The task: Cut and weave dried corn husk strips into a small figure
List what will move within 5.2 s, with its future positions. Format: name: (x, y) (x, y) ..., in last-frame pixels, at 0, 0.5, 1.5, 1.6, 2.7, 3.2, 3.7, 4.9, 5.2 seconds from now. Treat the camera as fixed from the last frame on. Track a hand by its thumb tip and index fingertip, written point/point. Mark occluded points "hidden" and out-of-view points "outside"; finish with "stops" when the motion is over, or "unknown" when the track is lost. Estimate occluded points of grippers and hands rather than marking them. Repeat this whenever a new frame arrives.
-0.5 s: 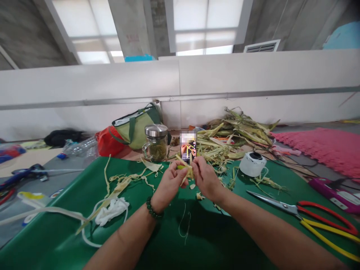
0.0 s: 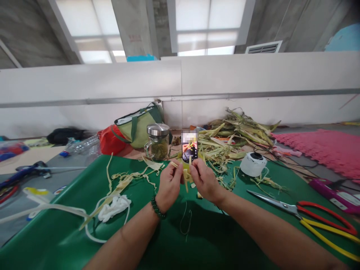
woven corn husk strip piece: (186, 168) (187, 167) (190, 173) (190, 172) (194, 172) (185, 167) (190, 171) (188, 171) (185, 173)
left hand: (184, 163)/(182, 172) (194, 169)/(193, 164) (197, 180)/(196, 172) (197, 181)/(197, 172) (189, 177)/(194, 161) (187, 164)/(187, 180) (188, 166)/(191, 174) (184, 167)/(180, 178) (183, 161)/(184, 173)
right hand: (191, 166)/(193, 171) (192, 162)/(193, 169) (190, 167)/(191, 166) (190, 167)/(191, 166) (197, 178)/(203, 182) (187, 177)/(187, 168) (197, 158)/(200, 166) (196, 171)/(200, 176) (189, 170)/(191, 175)

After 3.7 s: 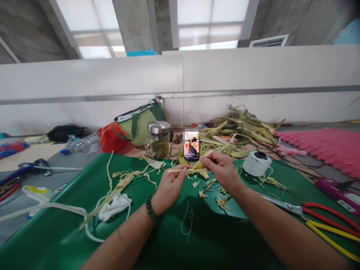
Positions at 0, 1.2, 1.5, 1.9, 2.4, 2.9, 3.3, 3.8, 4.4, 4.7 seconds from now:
left hand: (190, 166)/(193, 173) (186, 166)/(181, 178) (185, 161)/(186, 173) (193, 171)/(190, 167) (196, 170)/(194, 166) (187, 166)/(186, 175) (188, 163)/(188, 165) (196, 171)/(196, 176) (195, 174)/(195, 179) (186, 163)/(189, 174)
right hand: (200, 157)/(202, 166) (198, 170)/(202, 176) (191, 170)/(192, 175) (187, 178)/(186, 177) (187, 179)/(190, 177) (187, 175)/(189, 175) (190, 166)/(189, 170) (189, 167)/(190, 173) (193, 167)/(195, 176) (195, 161)/(196, 173)

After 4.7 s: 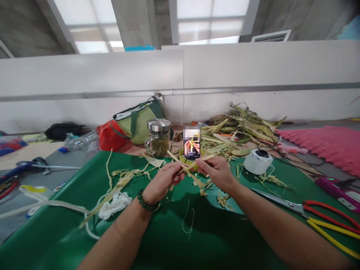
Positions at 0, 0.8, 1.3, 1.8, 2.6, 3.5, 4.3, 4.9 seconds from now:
woven corn husk strip piece: (187, 170) (187, 168) (187, 173) (192, 175) (193, 174) (192, 173) (191, 168) (192, 168)
left hand: (186, 161)/(190, 173) (191, 163)/(190, 176) (191, 168)/(186, 172) (194, 177)/(192, 187) (194, 171)/(196, 177) (197, 170)/(198, 181) (185, 170)/(192, 155) (197, 170)/(196, 168)
right hand: (196, 160)/(197, 172) (186, 173)/(189, 178) (192, 176)/(194, 181) (189, 170)/(191, 169) (196, 170)/(202, 174) (191, 168)/(202, 180) (194, 170)/(193, 172) (192, 171)/(193, 169)

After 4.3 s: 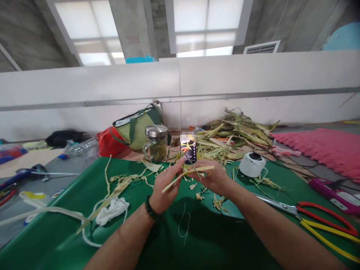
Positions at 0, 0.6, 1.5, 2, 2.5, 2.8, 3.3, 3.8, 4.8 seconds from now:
woven corn husk strip piece: (186, 172) (187, 172) (185, 172) (179, 169) (180, 174) (181, 171) (182, 172) (182, 174) (184, 174)
left hand: (181, 174)/(187, 159) (191, 173)/(191, 171) (190, 168)/(189, 176) (184, 165)/(185, 171) (188, 170)/(185, 171) (186, 167)/(184, 180) (188, 168)/(189, 174) (193, 177)/(193, 177) (190, 176)/(193, 175)
right hand: (189, 174)/(189, 175) (188, 175)/(189, 173) (191, 176)/(195, 175) (192, 170)/(189, 172) (176, 198)/(174, 201) (186, 173)/(189, 176) (179, 187)/(177, 187) (182, 180)/(180, 181) (185, 179)/(183, 172)

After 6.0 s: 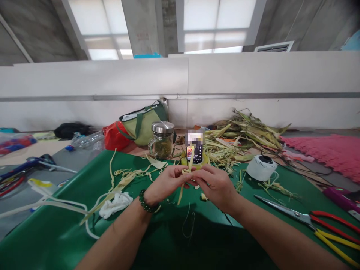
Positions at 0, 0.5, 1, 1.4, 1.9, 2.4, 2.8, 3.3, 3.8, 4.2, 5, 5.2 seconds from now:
left hand: (199, 175)/(202, 171) (197, 170)/(200, 175) (200, 176)/(201, 176) (197, 177)/(201, 180) (199, 175)/(200, 179) (196, 174)/(193, 174) (190, 167)/(187, 173) (197, 175)/(194, 182) (202, 185)/(198, 192) (197, 175)/(194, 180) (194, 175)/(191, 181) (195, 178)/(195, 181)
right hand: (194, 176)/(188, 177) (194, 174)/(191, 175) (184, 194)/(182, 198) (193, 172)/(195, 178) (194, 170)/(200, 177) (188, 182)/(192, 187) (197, 175)/(191, 178) (194, 178)/(191, 182) (195, 173)/(192, 170) (197, 172)/(199, 175) (193, 177)/(185, 178) (192, 174)/(189, 177)

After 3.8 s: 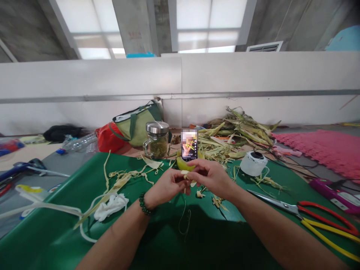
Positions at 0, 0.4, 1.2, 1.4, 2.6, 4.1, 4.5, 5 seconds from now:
woven corn husk strip piece: (186, 175) (184, 170) (180, 170) (183, 170) (185, 172) (188, 170) stops
left hand: (196, 183)/(192, 190) (191, 174)/(189, 179) (188, 174)/(185, 180) (190, 177)/(190, 179) (188, 184)/(188, 182) (191, 166)/(191, 172) (186, 164)/(189, 165) (177, 157)/(180, 156)
right hand: (189, 172)/(187, 169) (192, 170)/(193, 173) (187, 175)/(180, 176) (186, 173)/(184, 176) (188, 175)/(185, 174) (192, 162)/(193, 168) (195, 162)/(197, 166) (198, 161)/(200, 166)

